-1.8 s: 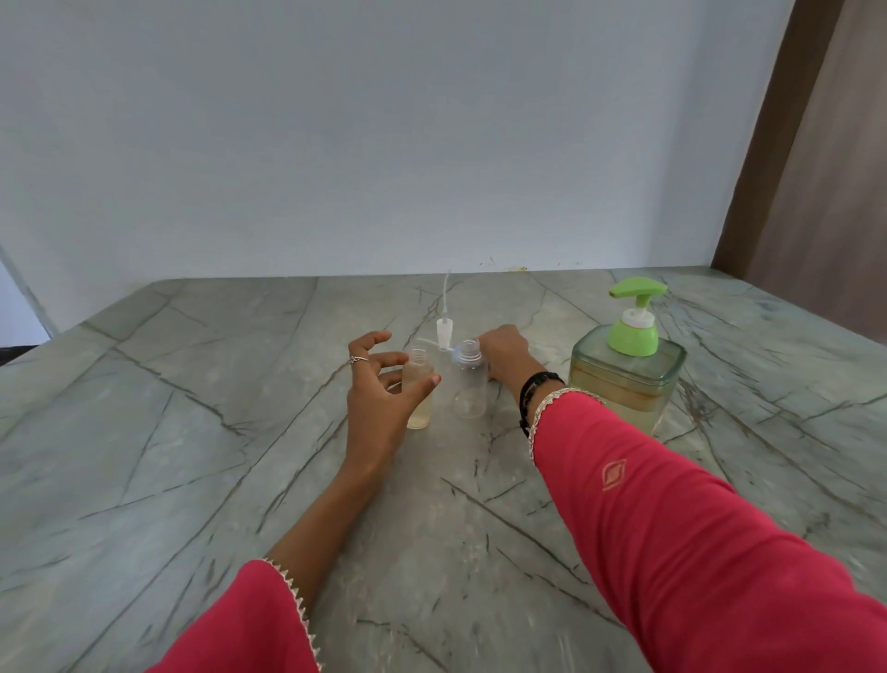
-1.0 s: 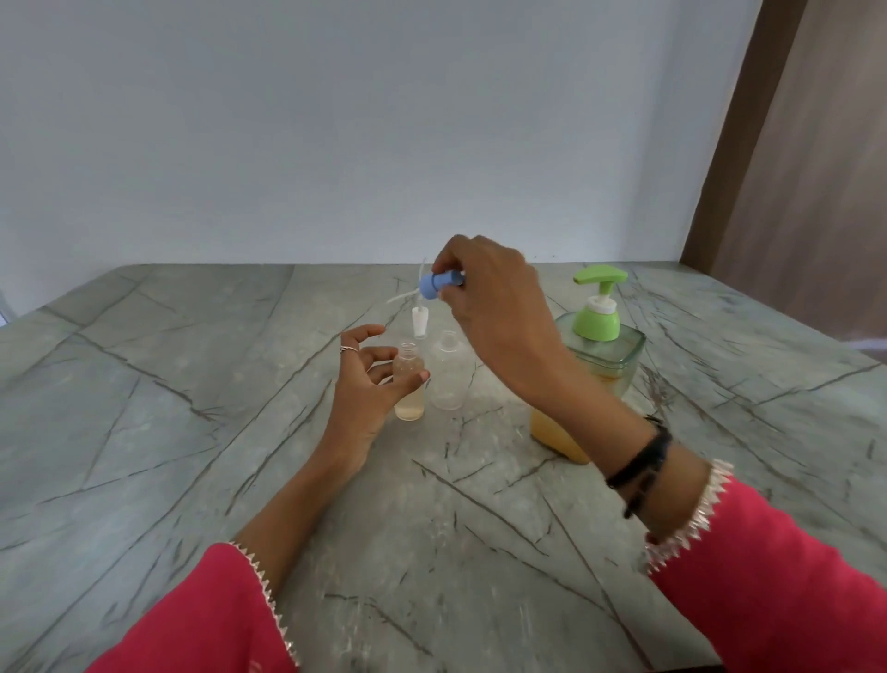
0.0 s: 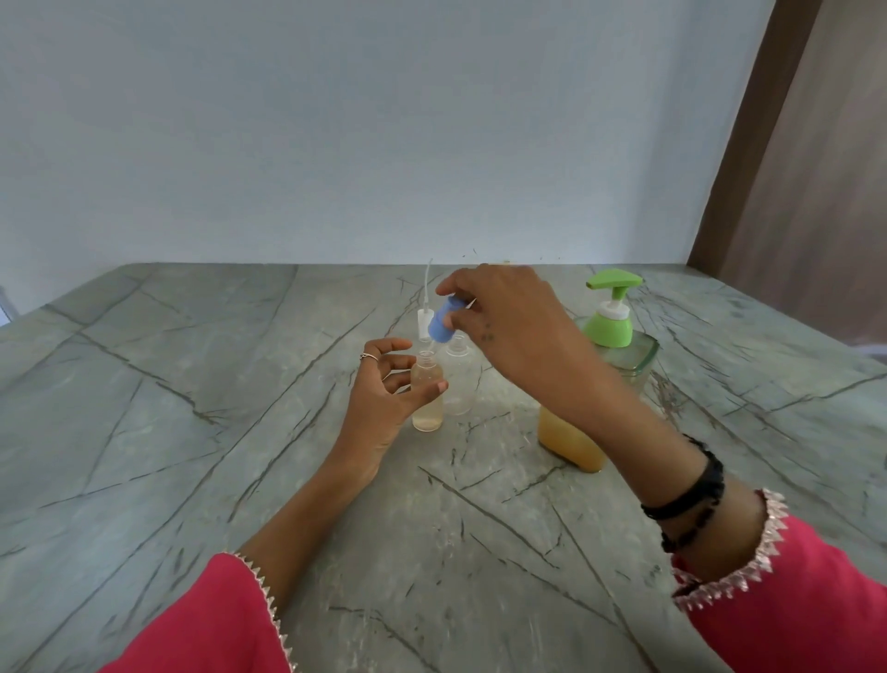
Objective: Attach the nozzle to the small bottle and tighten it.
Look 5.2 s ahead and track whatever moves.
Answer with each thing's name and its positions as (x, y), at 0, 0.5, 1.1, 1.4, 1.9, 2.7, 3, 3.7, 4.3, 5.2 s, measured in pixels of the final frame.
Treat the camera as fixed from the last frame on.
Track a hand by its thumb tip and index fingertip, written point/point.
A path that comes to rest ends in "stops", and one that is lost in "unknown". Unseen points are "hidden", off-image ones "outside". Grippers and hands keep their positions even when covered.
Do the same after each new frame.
blue spray nozzle: (446, 319) (423, 345) (427, 343) (425, 344) (427, 345) (425, 346) (421, 348) (396, 329) (394, 310) (392, 292)
small slim bottle of yellowish liquid: (427, 394) (426, 394) (430, 393) (428, 394) (430, 395) (425, 393) (417, 390) (399, 375) (399, 352) (397, 329)
small clear plastic bottle: (460, 375) (460, 375) (460, 375) (460, 375) (460, 375) (460, 375) (460, 375) (460, 375) (485, 362) (505, 352)
left hand: (446, 378)/(409, 340) (443, 379)/(423, 356) (439, 378)/(414, 354) (444, 377)/(413, 348) (439, 378)/(413, 349) (447, 379)/(410, 334) (439, 375)/(403, 332) (420, 381)/(377, 368) (413, 357)/(388, 349) (416, 342)/(388, 343)
right hand: (455, 303)/(437, 279) (429, 333)/(409, 319) (400, 355)/(444, 296) (449, 343)/(462, 294) (409, 361)/(450, 302) (412, 365)/(440, 315) (402, 364)/(429, 316) (440, 395)/(470, 339) (437, 389)/(458, 354) (434, 382)/(462, 344)

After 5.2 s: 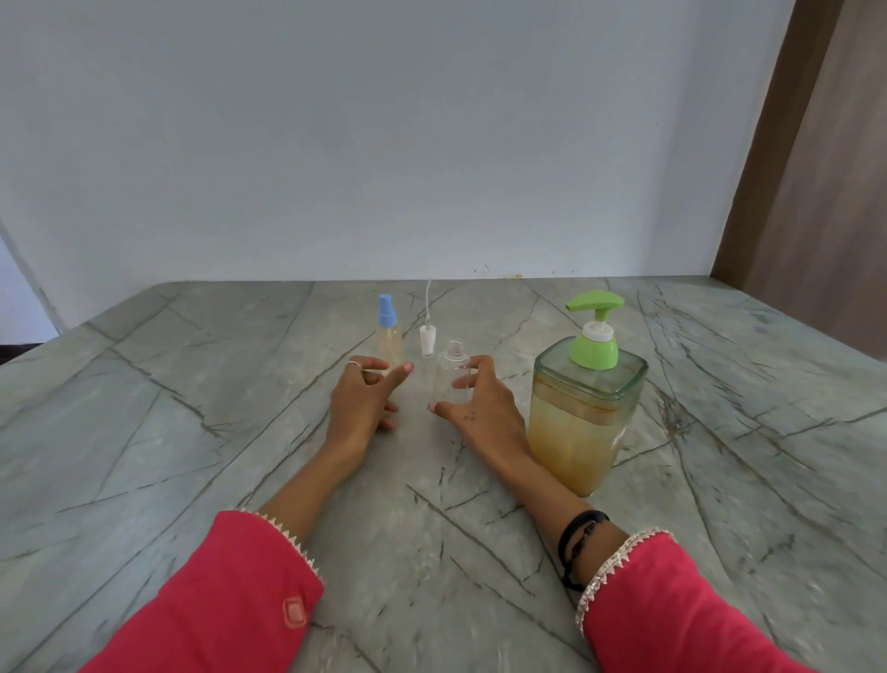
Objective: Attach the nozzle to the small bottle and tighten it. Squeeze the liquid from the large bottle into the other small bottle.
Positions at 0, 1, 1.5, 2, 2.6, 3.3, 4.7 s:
small clear plastic bottle: (452, 379) (527, 370) (528, 363) (520, 321) (536, 314) (531, 316) (521, 310)
large dispenser bottle with green pump: (583, 404) (583, 404) (573, 402) (557, 396) stops
left hand: (411, 360)/(386, 360) (520, 368)/(505, 335) (526, 367)/(512, 325) (515, 348)/(499, 299) (507, 360)/(498, 306) (508, 356)/(496, 301) (506, 349)/(492, 293)
right hand: (429, 399)/(458, 361) (596, 316)/(598, 293) (569, 329)/(575, 288) (546, 322)/(551, 286) (535, 335)/(558, 308) (538, 342)/(550, 302) (540, 336)/(549, 298)

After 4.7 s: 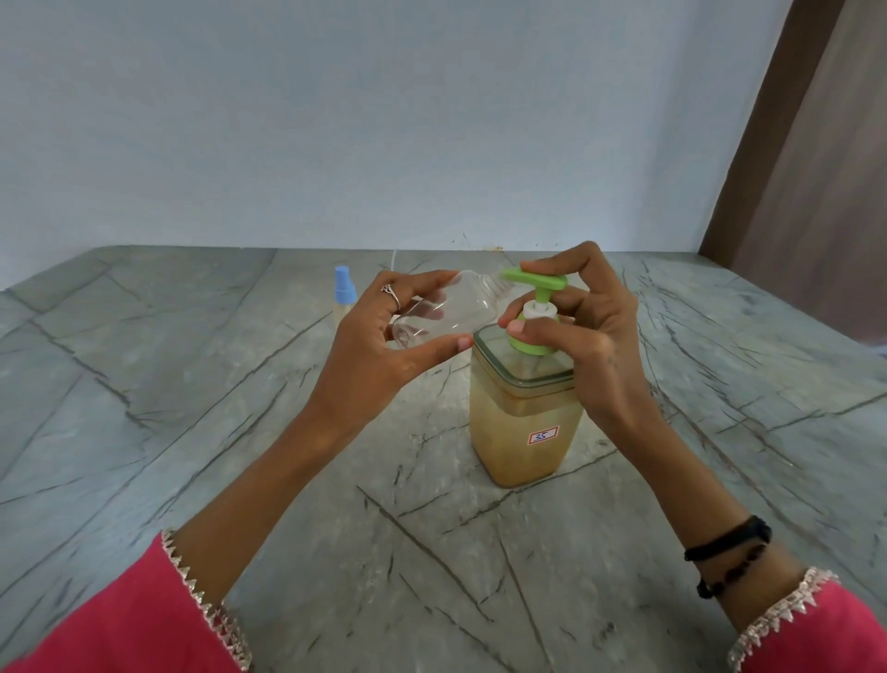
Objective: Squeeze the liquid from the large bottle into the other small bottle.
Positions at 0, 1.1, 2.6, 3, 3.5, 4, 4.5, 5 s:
left hand: (471, 337)/(456, 269) (470, 333)/(455, 265) (464, 341)/(449, 266) (461, 355)/(451, 281) stops
right hand: (511, 321)/(524, 276) (541, 230)/(493, 303) (508, 265)/(480, 305) (506, 282)/(493, 301) (552, 258)/(503, 284) (502, 311)/(523, 260) (510, 304)/(523, 290) (514, 302)/(525, 261)

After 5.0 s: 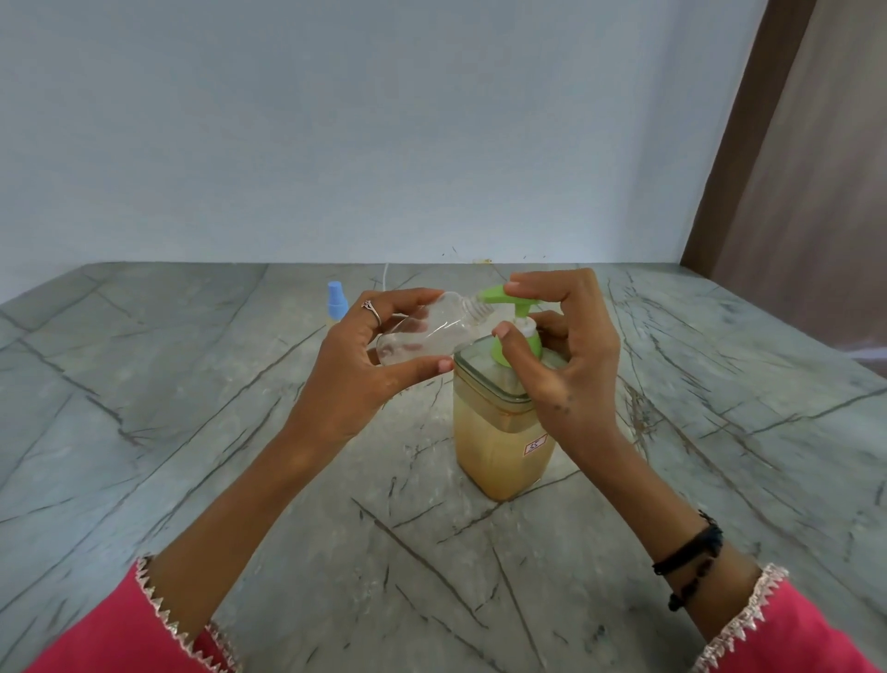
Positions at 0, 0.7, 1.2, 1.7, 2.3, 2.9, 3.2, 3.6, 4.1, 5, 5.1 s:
right hand: (502, 316)/(511, 278) (500, 320)/(504, 284) (503, 319)/(503, 295) (513, 305)/(503, 295) (520, 310)/(505, 288) (514, 314)/(509, 284) (514, 294)/(506, 315) (516, 311)/(502, 288) (513, 302)/(501, 302) (521, 306)/(500, 292) (525, 303)/(501, 293)

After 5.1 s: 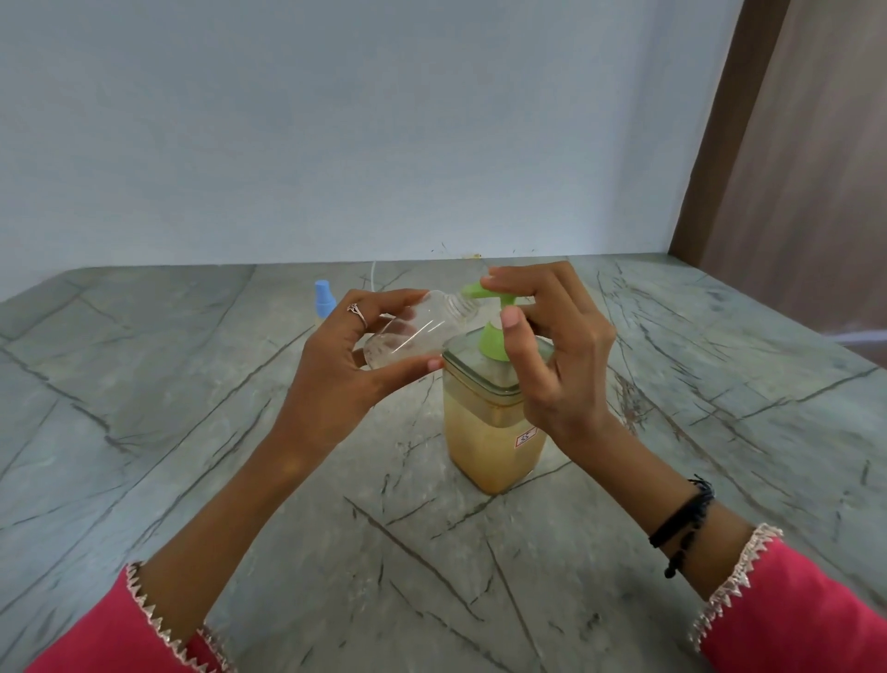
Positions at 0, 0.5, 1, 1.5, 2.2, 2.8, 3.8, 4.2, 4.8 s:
small clear plastic bottle: (417, 329) (415, 327) (413, 334) (413, 330) (411, 332) (427, 344) (426, 350) (411, 337) (404, 340)
left hand: (442, 362)/(425, 293) (442, 358)/(424, 286) (444, 360)/(426, 294) (444, 360)/(426, 291) (444, 363)/(428, 291) (457, 369)/(434, 308) (460, 374)/(436, 311) (444, 364)/(417, 301) (436, 364)/(415, 303)
right hand: (511, 295)/(488, 286) (498, 299)/(488, 287) (497, 285)/(497, 313) (508, 286)/(491, 293) (519, 297)/(488, 281) (529, 305)/(490, 277) (499, 324)/(489, 265) (484, 322)/(483, 274) (467, 329)/(486, 302)

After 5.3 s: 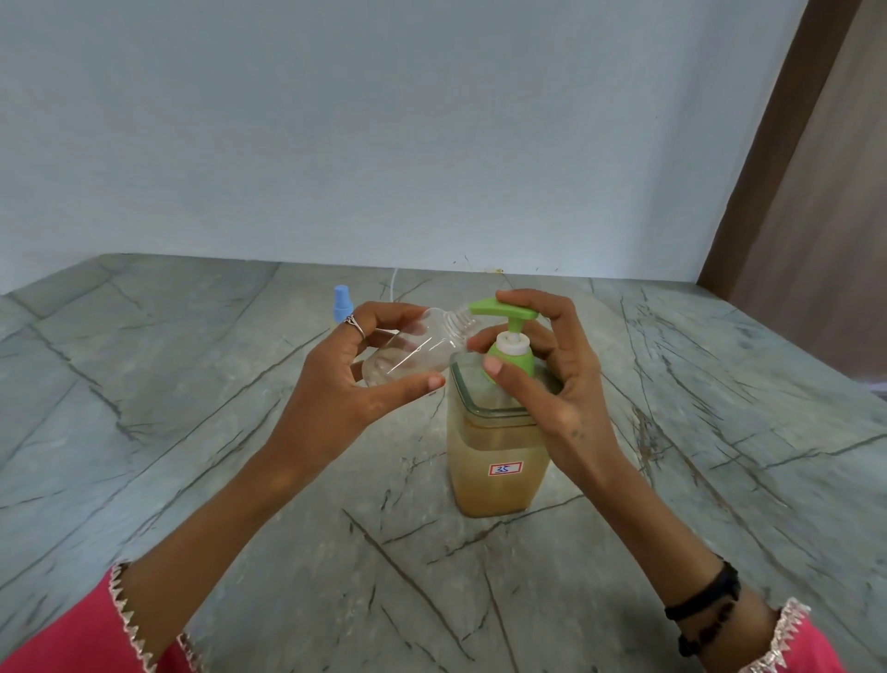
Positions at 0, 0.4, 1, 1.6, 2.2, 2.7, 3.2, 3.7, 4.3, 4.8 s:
right hand: (480, 353)/(499, 292) (454, 434)/(497, 284) (454, 400)/(502, 307) (491, 345)/(501, 298) (487, 345)/(492, 315) (488, 345)/(487, 301) (490, 347)/(496, 329) (489, 346)/(490, 308) (493, 347)/(491, 301) (470, 351)/(497, 301)

